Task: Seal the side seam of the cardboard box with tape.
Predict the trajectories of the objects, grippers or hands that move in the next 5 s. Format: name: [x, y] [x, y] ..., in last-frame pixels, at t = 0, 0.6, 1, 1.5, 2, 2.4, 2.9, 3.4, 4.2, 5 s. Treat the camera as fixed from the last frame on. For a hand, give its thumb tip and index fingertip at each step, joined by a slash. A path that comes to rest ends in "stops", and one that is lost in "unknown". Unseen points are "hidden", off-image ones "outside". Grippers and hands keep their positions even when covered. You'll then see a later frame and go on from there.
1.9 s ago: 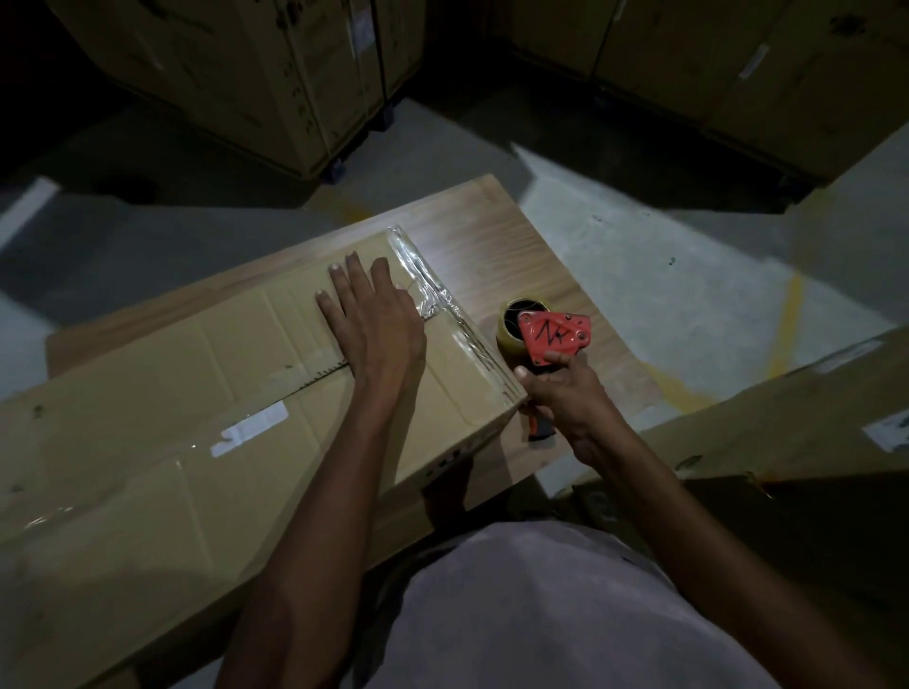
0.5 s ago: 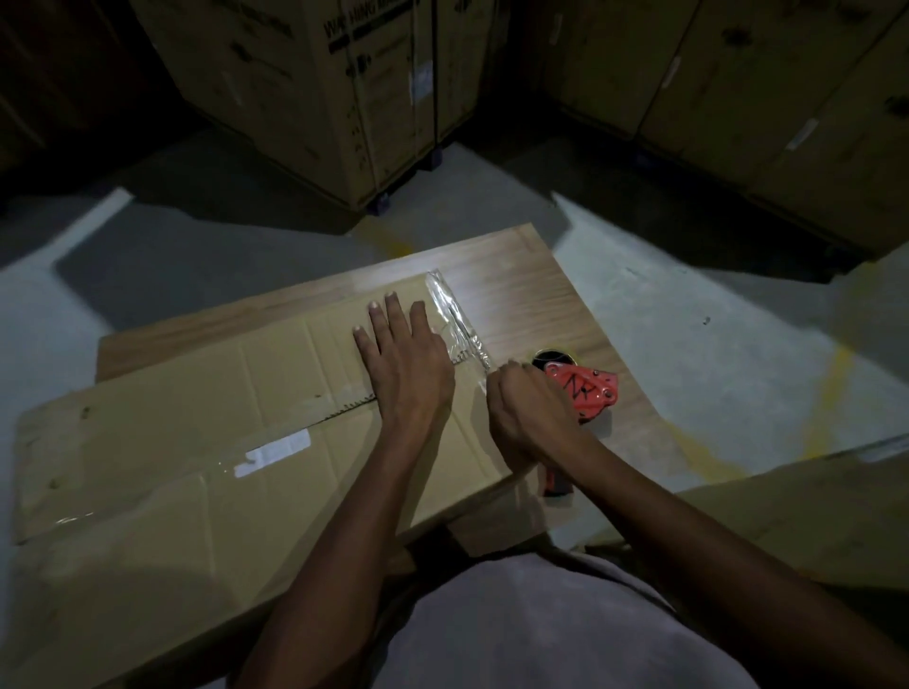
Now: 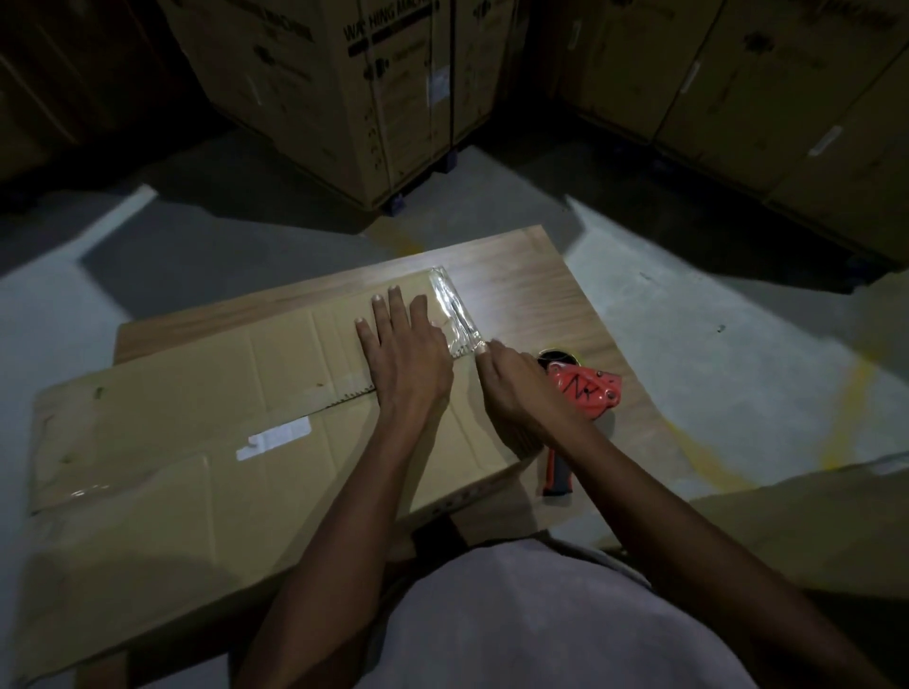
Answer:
long cardboard box: [270, 455] [270, 455] [270, 455] [270, 455] [270, 455] [270, 455] [270, 455] [270, 455] [262, 470] [309, 445]
left hand: [429, 328]/[415, 296] [432, 331]/[415, 298] [432, 326]/[415, 295] [432, 330]/[414, 297] [434, 330]/[414, 297] [433, 324]/[414, 296] [432, 327]/[415, 293] [435, 329]/[415, 297] [394, 364]/[350, 309] [156, 581]/[87, 594]
right hand: [481, 348]/[487, 374] [474, 342]/[474, 351] [440, 275]/[442, 296] [503, 398]/[502, 396] [456, 312]/[465, 327] [436, 263]/[440, 280] [513, 414]/[516, 389] [463, 319]/[465, 339] [520, 441]/[559, 423] [252, 527]/[353, 508]

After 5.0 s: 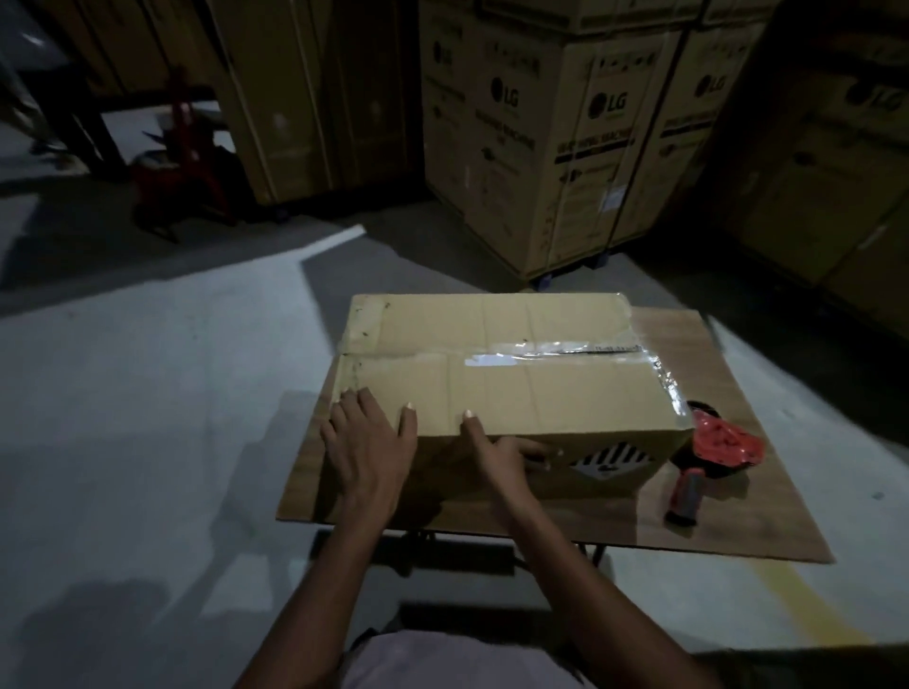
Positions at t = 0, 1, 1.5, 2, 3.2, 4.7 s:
long cardboard box: [504, 384] [461, 354] [493, 373] [515, 366] [449, 343] [442, 345]
left hand: [408, 416]/[366, 409] [386, 466]/[383, 440] [454, 493]/[444, 479] [443, 446]/[429, 392] [491, 457]/[463, 435] [576, 416]/[563, 363]
right hand: [467, 411]/[515, 445] [425, 429]/[499, 436] [484, 482]/[545, 465] [516, 472]/[547, 452] [541, 408]/[572, 399] [585, 393]/[577, 397]

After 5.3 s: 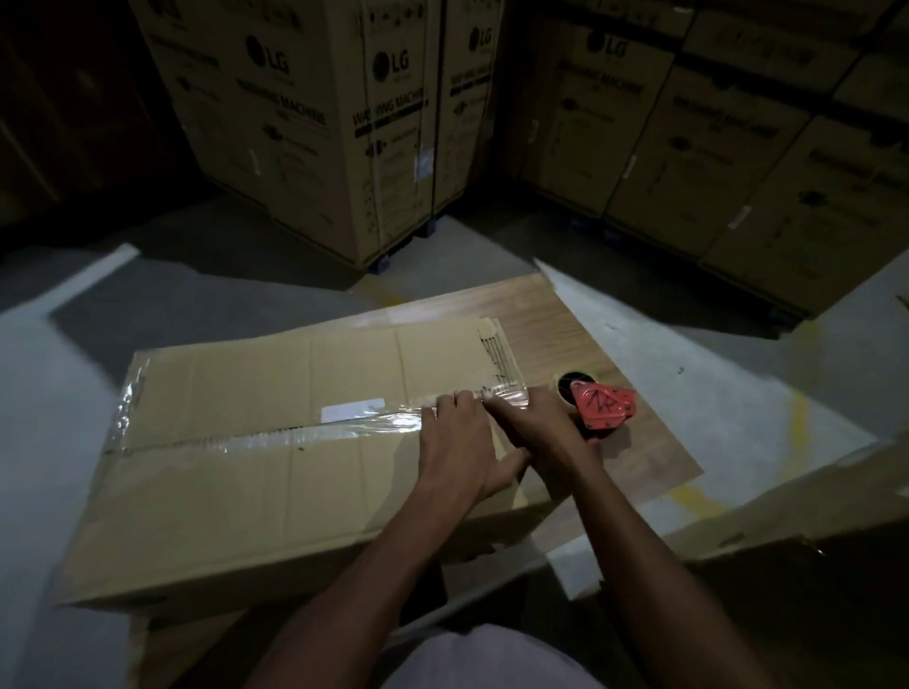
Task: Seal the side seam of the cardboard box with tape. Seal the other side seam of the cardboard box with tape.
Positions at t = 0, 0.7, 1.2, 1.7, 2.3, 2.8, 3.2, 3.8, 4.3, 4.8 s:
red tape dispenser with clear tape roll: [595, 406] [595, 406] [595, 406] [588, 411] [586, 415] [597, 359] [597, 335] [600, 378] [604, 378] [636, 381]
left hand: [525, 441]/[472, 395] [541, 426]/[480, 376] [560, 422]/[478, 378] [573, 410]/[483, 378] [573, 406]/[492, 370] [565, 405]/[495, 379] [513, 318]/[543, 367] [530, 374]/[538, 394] [544, 395]/[551, 409] [577, 395]/[578, 401]
right hand: [486, 391]/[488, 410] [502, 364]/[507, 395] [577, 357]/[552, 375] [580, 463]/[592, 469] [590, 459]/[595, 461] [615, 415]/[622, 416] [621, 405]/[608, 399] [598, 462]/[587, 452] [630, 471]/[621, 467] [681, 481]/[682, 491]

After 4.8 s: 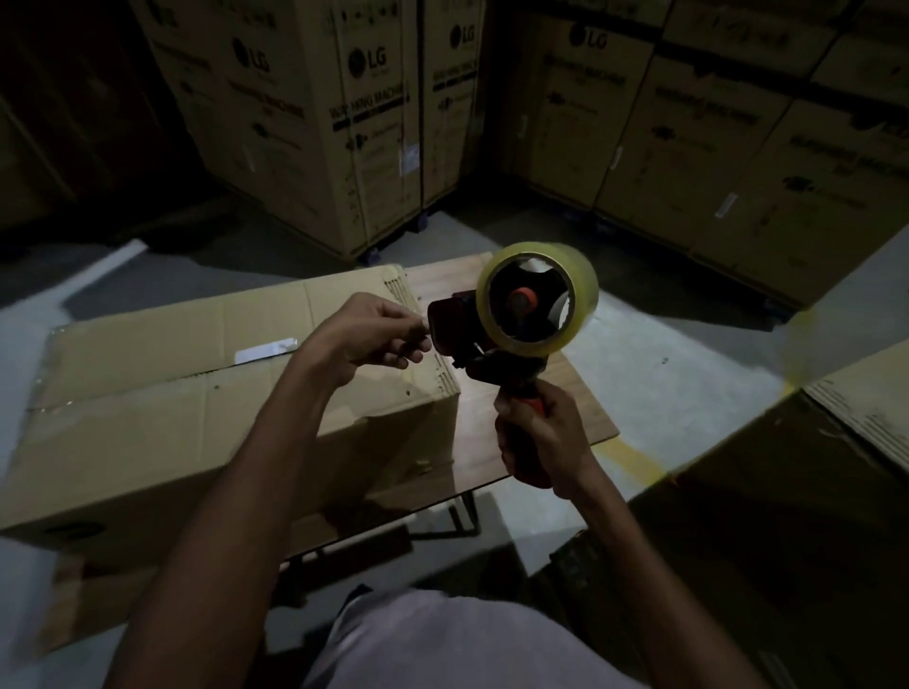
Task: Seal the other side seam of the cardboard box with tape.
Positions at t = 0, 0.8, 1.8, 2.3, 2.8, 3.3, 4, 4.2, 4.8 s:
red tape dispenser with clear tape roll: [517, 330] [469, 269] [456, 239] [453, 234] [439, 226] [436, 255] [431, 260] stops
left hand: [420, 324]/[425, 332] [400, 261]/[402, 272] [394, 250]/[400, 256] [398, 238]/[398, 250] [394, 215]/[393, 226] [408, 244]/[404, 249] [410, 257]/[408, 258] [410, 258]/[408, 259] [400, 246]/[399, 250]
right hand: [498, 395]/[498, 404] [450, 341]/[450, 345] [439, 314]/[439, 313] [439, 310]/[436, 311] [431, 299]/[432, 306] [427, 318]/[430, 329] stops

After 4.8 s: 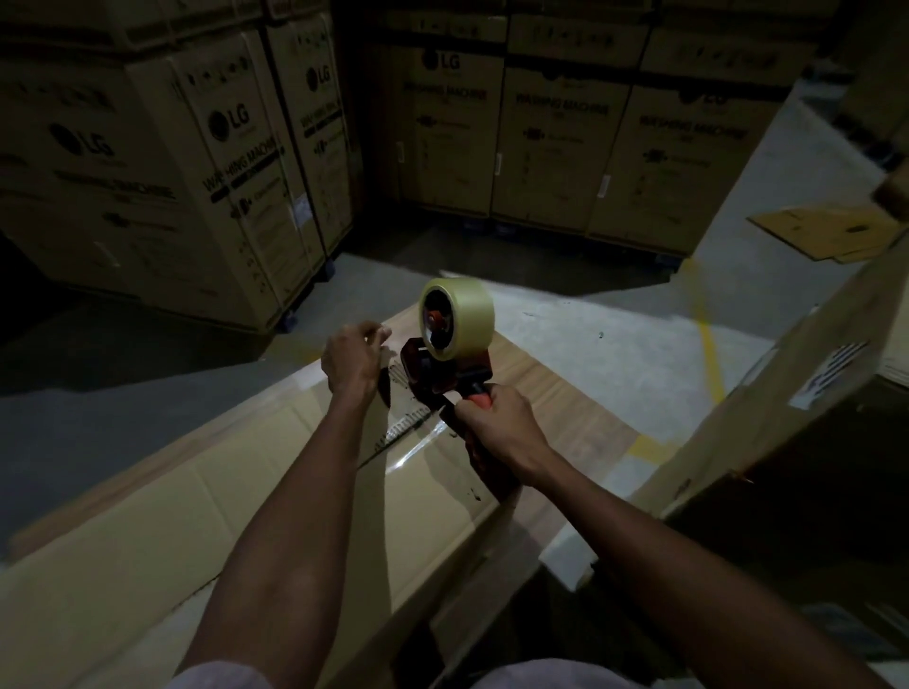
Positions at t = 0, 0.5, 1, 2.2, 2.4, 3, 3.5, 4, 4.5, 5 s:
red tape dispenser with clear tape roll: [452, 348] [454, 350] [452, 345] [469, 361] [476, 359] [485, 370] [490, 379] [492, 377] [511, 394] [508, 389]
left hand: [385, 327]/[383, 330] [392, 351]/[387, 356] [391, 353]/[384, 357] [400, 363]/[401, 369] [410, 373]/[405, 370] [410, 373]/[400, 381] [420, 383]/[416, 389] [424, 379]/[409, 393] [437, 396]/[432, 399] [436, 398]/[422, 409]
right hand: [458, 405]/[468, 421] [457, 406]/[468, 419] [470, 396]/[478, 411] [485, 416]/[503, 429] [487, 415]/[499, 429] [504, 429]/[513, 440] [505, 442]/[517, 454] [513, 442]/[518, 445] [528, 459]/[529, 464] [533, 455]/[541, 462]

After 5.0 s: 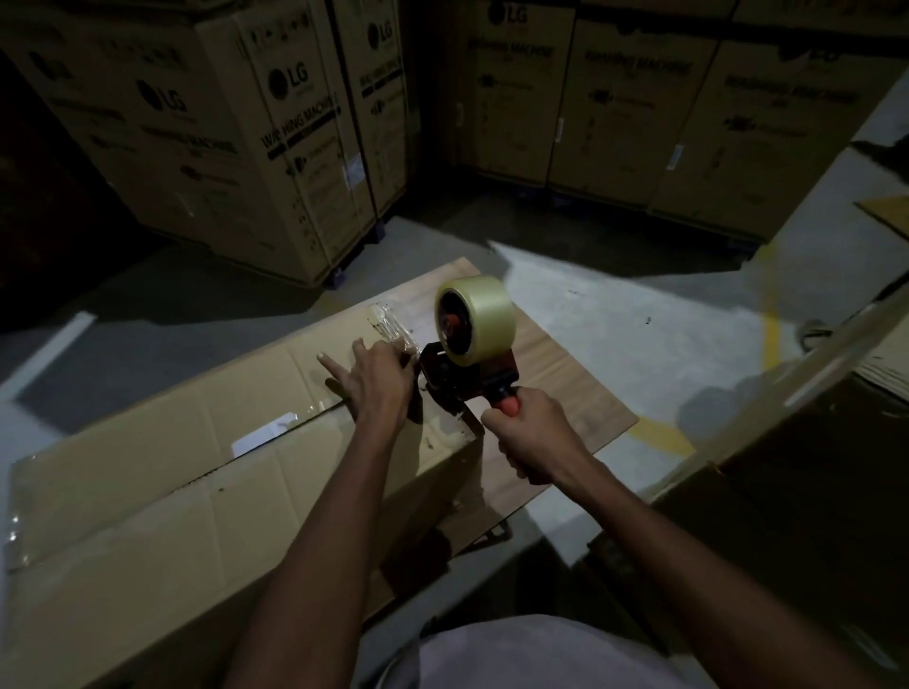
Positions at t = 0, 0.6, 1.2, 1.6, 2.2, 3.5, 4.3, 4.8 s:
red tape dispenser with clear tape roll: [472, 349] [486, 364] [500, 375] [499, 373] [515, 393] [530, 419] [538, 435] [530, 449]
left hand: [415, 354]/[403, 363] [425, 365]/[417, 366] [428, 370]/[417, 361] [432, 379]/[426, 367] [439, 382]/[435, 374] [451, 405]/[441, 393] [461, 406]/[450, 399] [462, 407]/[447, 398]
right hand: [486, 415]/[495, 423] [493, 429]/[500, 437] [509, 446]/[519, 454] [510, 446]/[521, 455] [526, 469]/[538, 480] [544, 499]/[556, 508] [570, 514]/[579, 516] [561, 525]/[573, 523]

